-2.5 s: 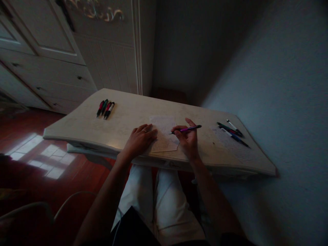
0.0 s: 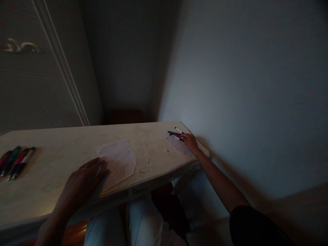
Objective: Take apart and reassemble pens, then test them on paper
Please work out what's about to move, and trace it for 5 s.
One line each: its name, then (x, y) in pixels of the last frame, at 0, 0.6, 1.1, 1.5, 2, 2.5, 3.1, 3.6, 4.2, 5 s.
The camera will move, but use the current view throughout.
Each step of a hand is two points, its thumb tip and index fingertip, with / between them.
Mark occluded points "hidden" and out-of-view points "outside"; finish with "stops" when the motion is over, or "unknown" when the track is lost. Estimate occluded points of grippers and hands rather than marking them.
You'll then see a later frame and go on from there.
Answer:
white pen with black clip: (24, 163) (24, 163) (24, 163) (24, 163) (24, 163) (24, 163) (19, 165) (24, 164) (17, 172) (138, 161)
left hand: (105, 170)/(107, 164) (104, 171)/(105, 164) (104, 170)/(104, 164) (105, 170)/(105, 165) (105, 170)/(103, 163) (40, 177)/(41, 171) (6, 184)/(8, 187) (4, 184)/(4, 186) outside (137, 169)/(137, 168)
right hand: (181, 137)/(179, 136) (183, 137)/(180, 136) (182, 138)/(179, 136) (180, 138)/(179, 137) (172, 138)/(171, 139) (151, 148)/(152, 152) (153, 148)/(153, 151) (153, 149)/(153, 152) (153, 149)/(154, 152) (147, 160)/(141, 166)

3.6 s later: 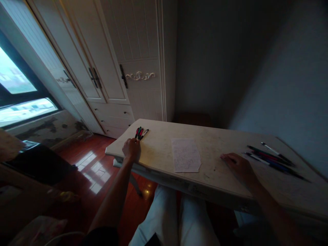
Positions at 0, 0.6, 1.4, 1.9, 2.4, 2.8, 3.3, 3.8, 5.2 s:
white pen with black clip: (143, 135) (142, 137) (207, 161) (193, 138) (185, 142) (187, 147) (186, 148) stops
left hand: (139, 141)/(138, 142) (136, 143)/(137, 144) (205, 166)/(206, 166) (196, 157)/(192, 144) (184, 148)/(181, 137) (186, 149)/(185, 146) (183, 147)/(182, 152) stops
right hand: (224, 156)/(222, 159) (223, 156)/(222, 160) (218, 163)/(208, 166) (201, 151)/(197, 151) (199, 139)/(199, 147) (202, 138)/(205, 149) (203, 140)/(205, 149) (201, 144)/(199, 147) (201, 143)/(201, 150)

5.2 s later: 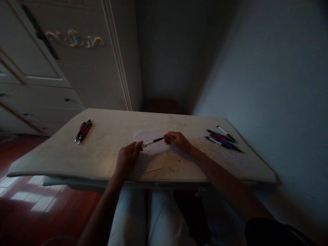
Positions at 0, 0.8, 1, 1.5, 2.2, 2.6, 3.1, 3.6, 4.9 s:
left hand: (141, 143)/(142, 152) (141, 143)/(142, 147) (143, 144)/(141, 142) (142, 144)/(141, 141) (144, 146)/(145, 145) (146, 146)/(145, 143) (144, 145)/(143, 155) (145, 145)/(145, 146) (145, 144)/(145, 148)
right hand: (164, 136)/(165, 143) (177, 132)/(174, 133) (178, 134)/(176, 134) (179, 132)/(175, 133) (159, 145)/(154, 143) (158, 146)/(155, 147) (161, 144)/(157, 146) (162, 145)/(159, 147) (163, 143)/(160, 144)

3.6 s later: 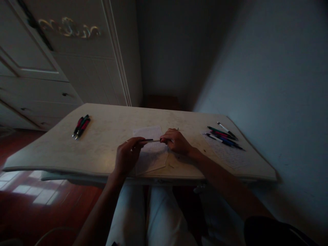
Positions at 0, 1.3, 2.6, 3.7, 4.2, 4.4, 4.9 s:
black pen grip section: hidden hidden hidden (164, 139) (164, 138) (166, 136) (171, 135)
right hand: (161, 141)/(158, 143) (162, 139)/(159, 140) (162, 139)/(160, 139) (160, 142)/(158, 140) (160, 142)/(159, 139) (163, 139)/(161, 137) (168, 137)/(167, 136)

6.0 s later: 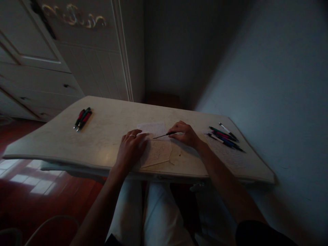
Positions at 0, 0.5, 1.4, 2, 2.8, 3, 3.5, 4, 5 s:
black pen grip section: (172, 133) (169, 135) (188, 124) (184, 129) stops
left hand: (146, 140)/(147, 134) (147, 141)/(149, 142) (145, 140)/(148, 138) (146, 139)/(148, 139) (147, 140)/(149, 139) (147, 139)/(149, 139) (147, 140)/(148, 134) (121, 146)/(125, 146) (138, 137)/(139, 137)
right hand: (168, 136)/(167, 134) (167, 137)/(166, 135) (188, 126)/(186, 124) (187, 121)/(187, 124) (163, 142)/(162, 138) (167, 138)/(166, 138) (174, 131)/(175, 134) (206, 109)/(201, 125) (164, 141)/(163, 137)

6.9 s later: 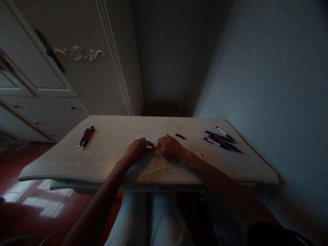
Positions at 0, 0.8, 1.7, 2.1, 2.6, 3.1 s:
white pen with black clip: (148, 146) (134, 145) (127, 148) (127, 148) (128, 149) (131, 150)
thin ink refill: hidden (159, 139) (152, 141) stops
left hand: (149, 147)/(153, 147) (143, 144)/(144, 144) (143, 146)/(142, 145) (143, 146)/(142, 146) (143, 147)/(142, 146) (145, 148)/(143, 143)
right hand: (160, 147)/(161, 149) (167, 142)/(166, 142) (163, 140)/(162, 140) (164, 140)/(162, 141) (162, 141)/(161, 141) (161, 142)/(161, 139)

